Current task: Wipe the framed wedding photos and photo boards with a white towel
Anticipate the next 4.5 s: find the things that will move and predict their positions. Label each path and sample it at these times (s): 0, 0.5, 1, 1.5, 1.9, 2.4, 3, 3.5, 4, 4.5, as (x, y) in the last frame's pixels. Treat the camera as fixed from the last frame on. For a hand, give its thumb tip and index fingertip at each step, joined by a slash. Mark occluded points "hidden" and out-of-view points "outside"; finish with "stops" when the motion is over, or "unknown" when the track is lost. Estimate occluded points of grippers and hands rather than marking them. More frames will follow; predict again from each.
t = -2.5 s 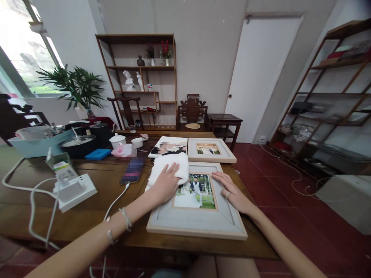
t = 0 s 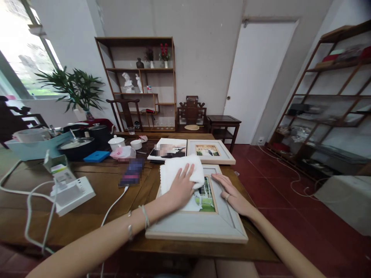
white towel: (181, 175) (186, 218) (186, 174) (187, 214) (195, 172) (185, 218) (169, 173) (163, 222) (166, 171) (162, 230)
left hand: (194, 190)/(197, 184) (204, 248)/(204, 238) (199, 188)/(200, 183) (208, 242)/(208, 227) (210, 186)/(209, 181) (190, 238)/(195, 241) (177, 185)/(178, 182) (180, 240)/(182, 236) (178, 181)/(178, 178) (175, 263)/(178, 246)
right hand: (222, 194)/(211, 177) (221, 193)/(212, 176) (222, 194)/(211, 176) (218, 191)/(210, 179) (220, 182)/(215, 169) (215, 190)/(208, 179) (218, 193)/(208, 179) (220, 194)/(209, 178) stops

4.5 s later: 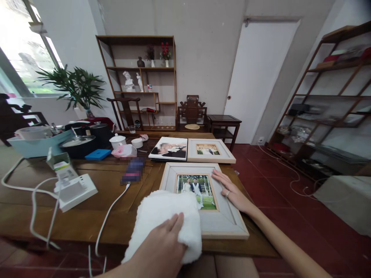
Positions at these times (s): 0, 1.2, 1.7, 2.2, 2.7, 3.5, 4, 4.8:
white towel: (164, 226) (174, 188) (179, 196) (183, 171) (190, 214) (201, 191) (164, 181) (163, 170)
left hand: (177, 257)/(180, 242) (193, 200)/(192, 197) (201, 215)/(196, 212) (199, 182)/(199, 179) (212, 241)/(207, 233) (219, 211)/(216, 205) (162, 170)/(161, 174) (168, 181)/(177, 177)
right hand: (222, 192)/(211, 176) (222, 191)/(212, 176) (221, 191)/(212, 175) (222, 192)/(212, 175) (221, 190)/(211, 177) (221, 183)/(214, 170) (218, 189)/(209, 183) (221, 190)/(209, 182)

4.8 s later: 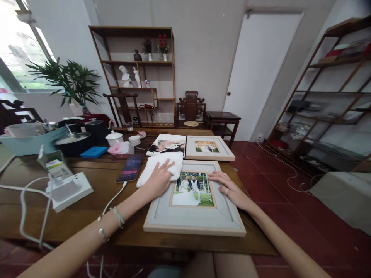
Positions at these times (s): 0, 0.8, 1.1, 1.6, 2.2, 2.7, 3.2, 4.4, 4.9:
white towel: (161, 168) (162, 177) (163, 170) (165, 205) (169, 193) (175, 189) (181, 191) (200, 216) (183, 183)
left hand: (166, 179)/(175, 175) (171, 186)/(175, 184) (174, 180)/(175, 179) (183, 228)/(183, 222) (183, 216)/(186, 208) (193, 207)/(194, 202) (196, 212)/(197, 206) (224, 247)/(218, 237) (172, 192)/(181, 190)
right hand: (220, 188)/(208, 180) (223, 190)/(210, 176) (222, 189)/(210, 174) (220, 189)/(210, 176) (220, 188)/(209, 176) (221, 189)/(209, 176) (221, 189)/(210, 174) (219, 181)/(212, 169) (216, 186)/(209, 177)

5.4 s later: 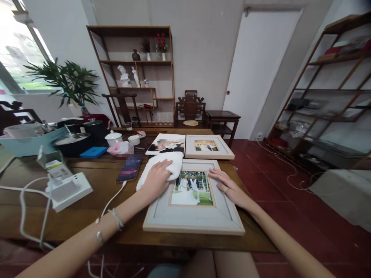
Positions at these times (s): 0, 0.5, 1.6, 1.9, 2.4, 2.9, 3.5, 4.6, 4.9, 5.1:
white towel: (161, 169) (162, 180) (163, 199) (168, 202) (172, 184) (181, 198) (185, 202) (190, 224) (159, 205) (158, 172)
left hand: (165, 176)/(170, 173) (173, 192)/(174, 193) (168, 226)/(174, 218) (180, 228)/(183, 218) (186, 191)/(189, 191) (198, 216)/(198, 209) (203, 220)/(200, 217) (213, 250)/(211, 245) (158, 233)/(170, 227) (148, 181)/(159, 183)
right hand: (216, 183)/(208, 175) (217, 184)/(207, 174) (218, 186)/(208, 173) (218, 186)/(208, 173) (217, 185)/(208, 173) (217, 185)/(208, 173) (217, 185)/(208, 173) (216, 183)/(215, 164) (219, 188)/(212, 167) (220, 188)/(212, 167)

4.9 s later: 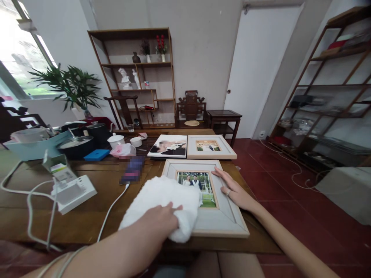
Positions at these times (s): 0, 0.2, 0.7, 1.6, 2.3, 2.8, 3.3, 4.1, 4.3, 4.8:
white towel: (162, 207) (160, 174) (181, 174) (152, 186) (150, 183) (150, 193) (155, 183) (156, 183) (155, 185) (158, 195)
framed wedding photo of a couple on green grass: (196, 190) (196, 190) (196, 190) (195, 191) (195, 192) (211, 163) (224, 140) (210, 141) stops
left hand: (161, 235)/(174, 228) (150, 183)/(161, 185) (188, 190)/(194, 190) (136, 198)/(149, 195) (152, 206)/(157, 184) (154, 201)/(158, 186) (157, 201)/(168, 191) (158, 203)/(168, 190) (159, 204)/(168, 197) (159, 211)/(168, 201)
right hand: (222, 188)/(215, 168) (223, 189)/(215, 168) (221, 185)/(217, 165) (220, 188)/(220, 165) (227, 201)/(233, 187) unknown

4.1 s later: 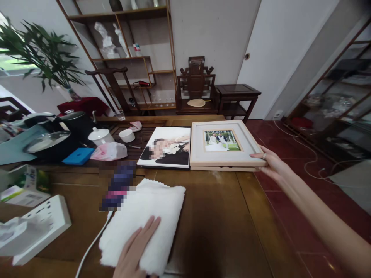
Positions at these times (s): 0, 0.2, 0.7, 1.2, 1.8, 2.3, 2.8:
white towel: (144, 224) (144, 225) (150, 234) (159, 223) (170, 210) (169, 206) (167, 205)
left hand: (147, 261)/(162, 239) (150, 261)/(162, 249) (150, 263)/(164, 244) unknown
right hand: (250, 155)/(248, 144) (249, 155)/(247, 144) (251, 151)/(254, 153) (251, 154)/(254, 156) (251, 155)/(255, 156) (253, 147)/(259, 145) (169, 172)/(167, 149)

